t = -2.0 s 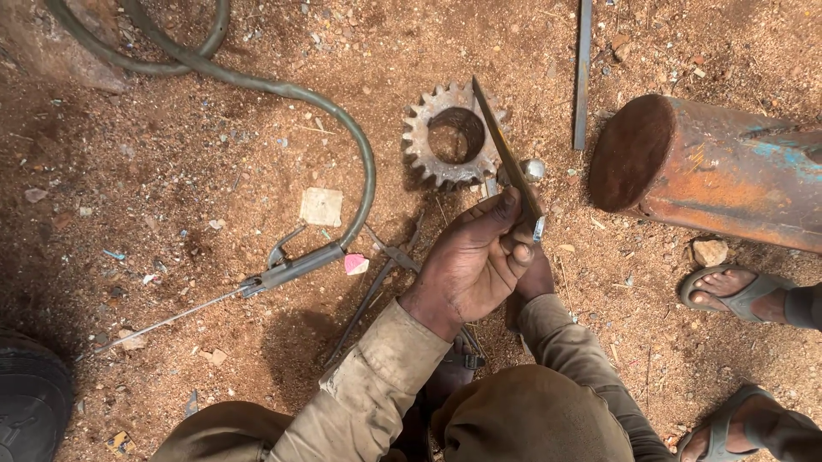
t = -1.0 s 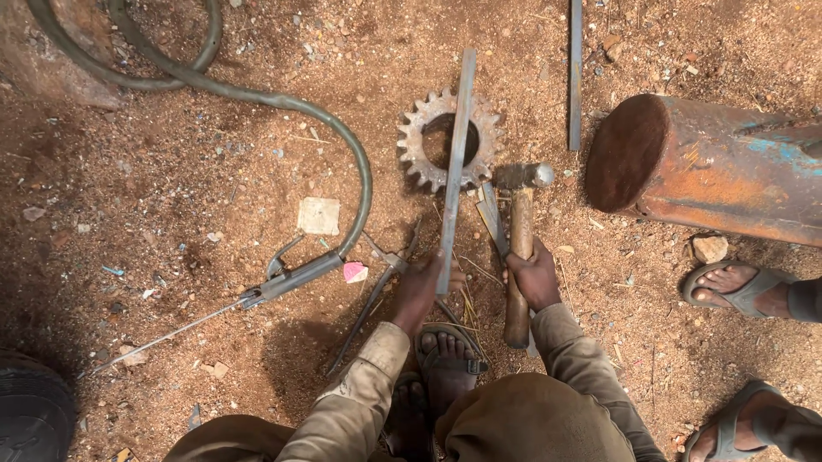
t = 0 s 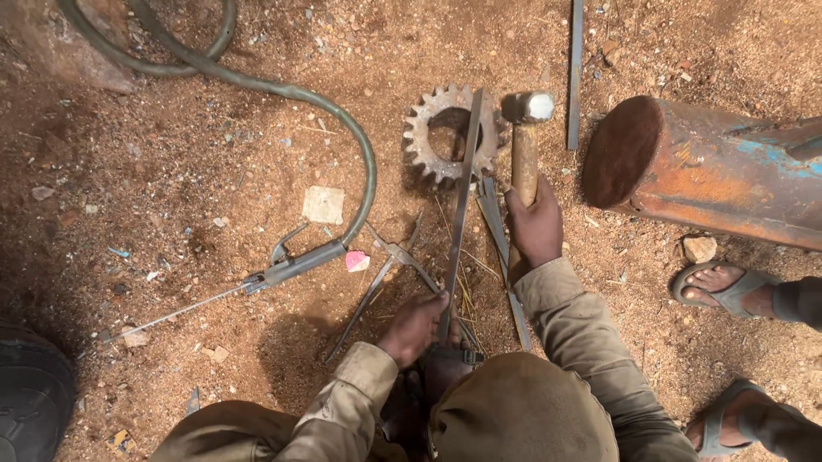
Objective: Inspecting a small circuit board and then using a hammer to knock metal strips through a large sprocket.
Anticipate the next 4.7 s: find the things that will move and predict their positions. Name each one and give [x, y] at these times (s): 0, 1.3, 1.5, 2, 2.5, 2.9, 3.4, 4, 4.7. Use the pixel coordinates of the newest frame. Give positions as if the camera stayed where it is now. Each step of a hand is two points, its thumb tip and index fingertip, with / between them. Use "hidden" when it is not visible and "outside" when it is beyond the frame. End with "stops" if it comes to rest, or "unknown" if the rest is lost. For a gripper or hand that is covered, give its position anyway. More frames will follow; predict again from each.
wooden-handled hammer: [524, 160] [514, 170] [512, 169] [518, 229] [525, 200] [527, 218] [571, 182] [530, 209] [528, 224]
rust-streaked flat metal strip: [462, 212] [496, 146] [496, 143] [534, 210] [438, 168] [443, 173] [439, 180] [467, 202] [500, 171]
left hand: [444, 296]/[452, 315] [498, 178]/[524, 201] [499, 177]/[523, 197] [519, 256]/[522, 283] [418, 245]/[414, 236] [415, 244]/[407, 227] [413, 255]/[412, 252] [454, 236]/[477, 236] [486, 178]/[515, 203]
right hand: [511, 191]/[520, 182] [542, 228]/[549, 228] [551, 229]/[554, 231] [509, 195]/[515, 184] [498, 191]/[506, 181] [512, 237]/[529, 223] [532, 175]/[558, 160] [519, 236]/[539, 224] [513, 258]/[525, 253]

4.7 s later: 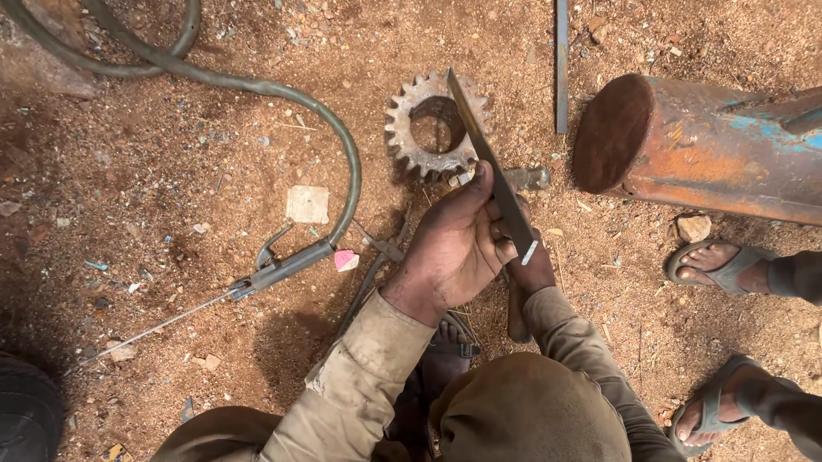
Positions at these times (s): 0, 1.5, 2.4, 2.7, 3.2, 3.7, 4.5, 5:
wooden-handled hammer: [520, 212] [522, 206] [521, 201] [522, 238] [524, 242] [517, 226] [509, 157] [527, 208]
rust-streaked flat metal strip: [488, 160] [452, 153] [467, 151] [486, 139] [487, 142] [450, 140] [433, 150] [463, 134]
left hand: [474, 168]/[504, 193] [430, 227]/[437, 232] [466, 181]/[481, 206] [483, 158]/[504, 177] [482, 154]/[503, 172] [425, 222]/[438, 236] [415, 232]/[425, 245] [464, 176]/[482, 170]
right hand: [506, 247]/[517, 242] [499, 229]/[529, 202] [498, 226]/[519, 210] [503, 243]/[523, 232] [504, 245]/[525, 231] [505, 256]/[521, 241] [497, 200]/[522, 168] [536, 228]/[550, 206]

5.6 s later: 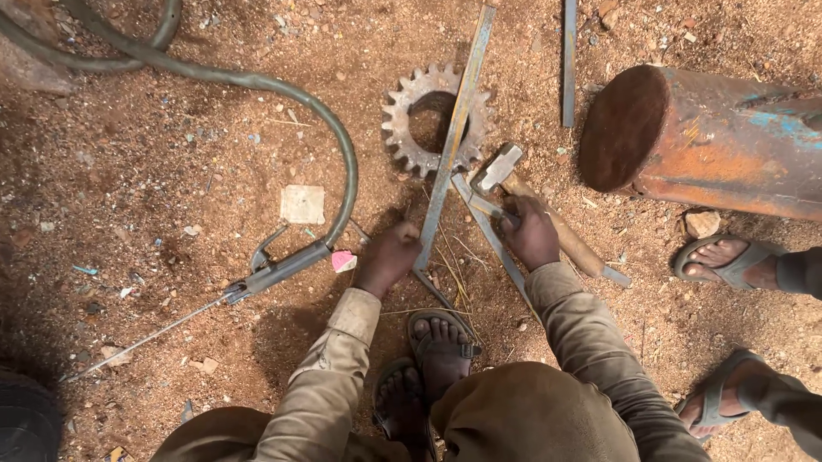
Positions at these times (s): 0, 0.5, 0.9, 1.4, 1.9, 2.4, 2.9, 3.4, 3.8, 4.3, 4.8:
toothed metal sprocket: [435, 119] [435, 119] [451, 119] [444, 107] [445, 158] [437, 152] [420, 167] [411, 103] [416, 120] [424, 120] [435, 147]
rust-streaked flat metal strip: [453, 139] [434, 204] [409, 172] [337, 152] [357, 151] [373, 162] [349, 164] [341, 159] [350, 142] [346, 168] [329, 184]
grey flat metal strip: [546, 239] [552, 270] stops
left hand: [415, 238]/[416, 245] [403, 272]/[405, 267] [377, 243]/[373, 249] [327, 226]/[330, 236] [340, 229]/[339, 245] [349, 228]/[347, 243] [330, 241]/[327, 245] [334, 237]/[337, 245] [337, 223]/[336, 236] [328, 232]/[320, 245] [296, 213]/[283, 200]
right hand: [501, 220]/[506, 203] [512, 209]/[519, 192] [456, 170]/[472, 137] [437, 150]/[436, 135] [434, 201]/[433, 180] [428, 205]/[429, 189] [426, 219]/[424, 198] [399, 150]/[391, 78] [430, 176]/[413, 193] [447, 127]/[442, 131] [460, 182]/[455, 183]

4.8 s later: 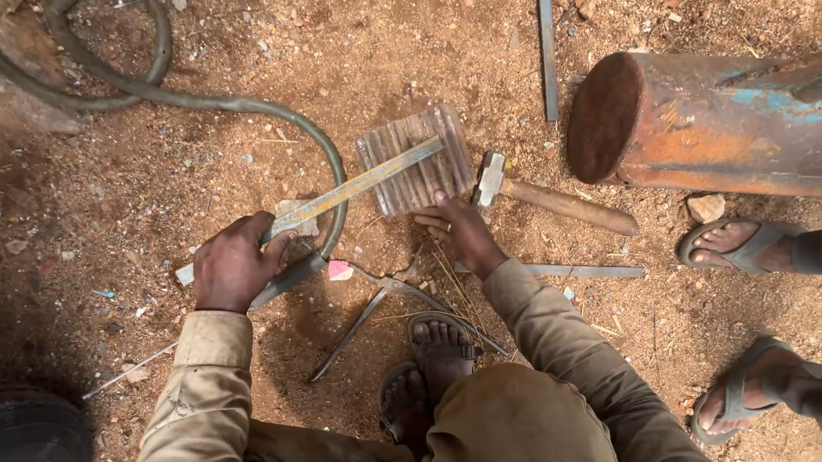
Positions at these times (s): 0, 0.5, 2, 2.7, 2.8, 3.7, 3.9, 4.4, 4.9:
wooden-handled hammer: [539, 196] [534, 202] [530, 151] [574, 131] [539, 146] [493, 161] [546, 121] [494, 158] [487, 180]
rust-streaked flat metal strip: [319, 205] [315, 185] [317, 170] [313, 164] [314, 168] [308, 165] [308, 164] [305, 166] [307, 180]
left hand: [288, 237]/[274, 225] [293, 210]/[270, 201] [289, 193]/[273, 180] [292, 200]/[275, 187] [288, 194]/[269, 183] [290, 198]/[265, 192] stops
right hand: [451, 189]/[449, 189] [510, 217]/[531, 183] [520, 146]/[509, 157] [540, 163]/[530, 154] [536, 162]/[529, 145] [480, 168]/[478, 179] [528, 142]/[518, 155] [483, 172]/[480, 182] [480, 168]/[482, 180]

